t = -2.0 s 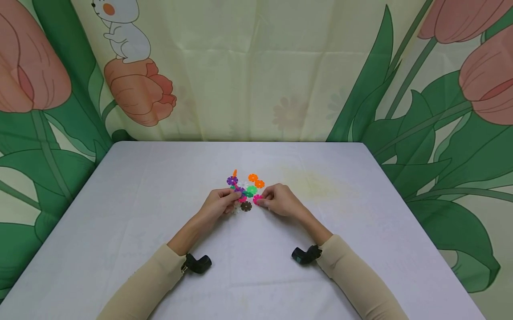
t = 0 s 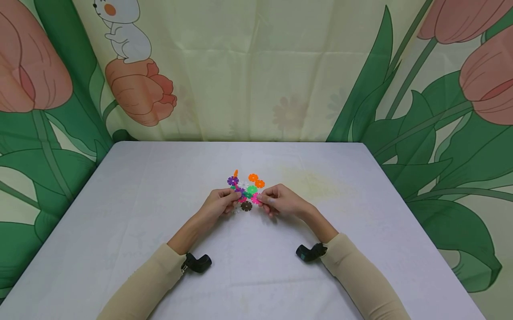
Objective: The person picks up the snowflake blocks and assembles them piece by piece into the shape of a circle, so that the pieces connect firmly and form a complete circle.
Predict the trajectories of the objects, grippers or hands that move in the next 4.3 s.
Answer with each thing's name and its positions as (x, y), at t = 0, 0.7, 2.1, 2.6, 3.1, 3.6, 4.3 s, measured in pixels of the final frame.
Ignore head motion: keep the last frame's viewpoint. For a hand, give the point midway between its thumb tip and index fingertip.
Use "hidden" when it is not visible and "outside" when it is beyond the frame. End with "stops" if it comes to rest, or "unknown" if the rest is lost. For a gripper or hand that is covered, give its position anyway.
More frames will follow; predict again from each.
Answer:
chain of joined snowflake blocks: (240, 190) (240, 191) (241, 189) (239, 183) (233, 181) (228, 179) (229, 181)
bright pink snowflake block: (256, 199) (256, 199) (252, 202) (249, 197) (244, 194) stops
right hand: (263, 205) (262, 206) (258, 209) (256, 206) (251, 202) (248, 206) (259, 209)

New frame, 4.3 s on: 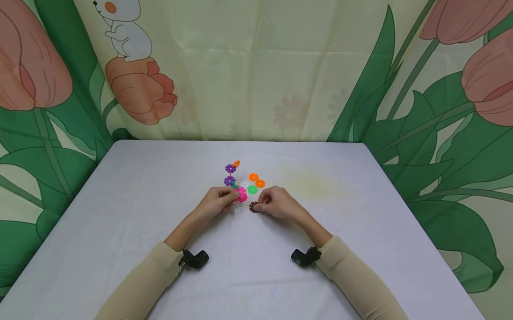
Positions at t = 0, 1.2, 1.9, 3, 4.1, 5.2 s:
brown snowflake block: (253, 206) (251, 197) (250, 197) (248, 198) (243, 193) (240, 191)
right hand: (259, 209) (256, 201) (255, 202) (253, 204) (248, 202) (243, 213)

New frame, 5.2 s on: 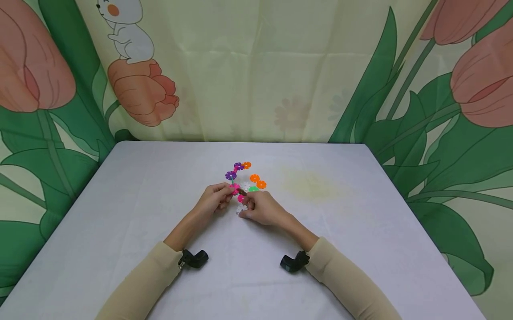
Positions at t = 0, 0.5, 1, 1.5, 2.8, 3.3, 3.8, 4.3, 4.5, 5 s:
white snowflake block: (239, 212) (250, 209) (252, 203) (251, 203) (251, 204) (250, 204) (250, 203) (249, 197) stops
left hand: (236, 192) (236, 193) (237, 194) (238, 195) (237, 199) (238, 199) (238, 199) (247, 201) stops
right hand: (244, 213) (254, 211) (257, 207) (257, 206) (256, 207) (255, 208) (255, 207) (254, 201) stops

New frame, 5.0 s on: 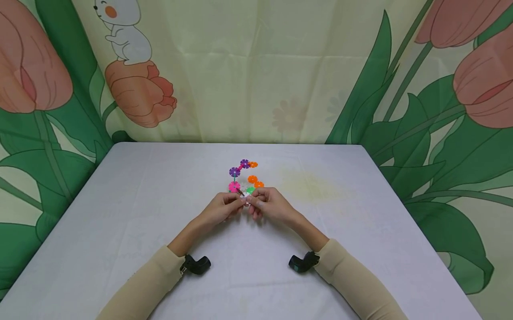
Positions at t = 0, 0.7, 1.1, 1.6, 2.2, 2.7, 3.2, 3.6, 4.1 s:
chain of joined snowflake blocks: (235, 172) (227, 165) (227, 166) (228, 167) stops
bright pink snowflake block: (234, 187) (224, 178) (225, 179) stops
brown snowflake block: (240, 192) (230, 185) (230, 185) (231, 185) stops
white snowflake block: (245, 197) (237, 190) (237, 190) (237, 192) stops
magenta snowflake block: (239, 201) (239, 201) (240, 199) (243, 200) (249, 200) (248, 194) stops
left hand: (247, 205) (235, 196) (234, 196) (235, 197) stops

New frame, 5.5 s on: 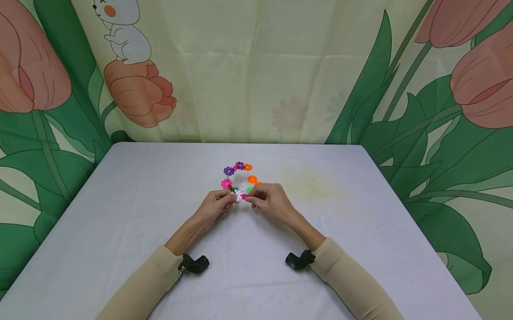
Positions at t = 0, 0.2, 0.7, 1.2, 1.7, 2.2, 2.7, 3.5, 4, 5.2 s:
chain of joined snowflake blocks: (229, 171) (229, 171) (231, 172) (234, 168) (228, 161) (226, 160) (226, 161) (228, 162) (229, 162) (232, 164)
bright pink snowflake block: (227, 184) (227, 184) (228, 185) (229, 181) (222, 173) (220, 171) (221, 171) (221, 173) (223, 173) (226, 175)
brown snowflake block: (232, 190) (232, 190) (233, 190) (233, 187) (227, 180) (224, 178) (224, 178) (225, 180) (226, 180) (229, 183)
white snowflake block: (238, 196) (238, 196) (238, 197) (237, 193) (229, 186) (226, 184) (227, 185) (228, 185) (229, 186) (232, 187)
magenta snowflake block: (244, 196) (245, 197) (244, 198) (243, 194) (237, 187) (234, 187) (234, 186) (235, 188) stops
teal green snowflake block: (236, 189) (236, 189) (236, 189) (236, 189) (236, 189) (236, 189) (233, 192) (240, 195) (245, 193) (247, 195)
left hand: (238, 201) (239, 202) (239, 202) (239, 200) (232, 191) (229, 189) (228, 188) (230, 190) (231, 191) (234, 192)
right hand: (248, 201) (248, 201) (248, 202) (247, 199) (242, 195) (236, 191) (234, 193) (245, 199) (249, 201) (252, 201)

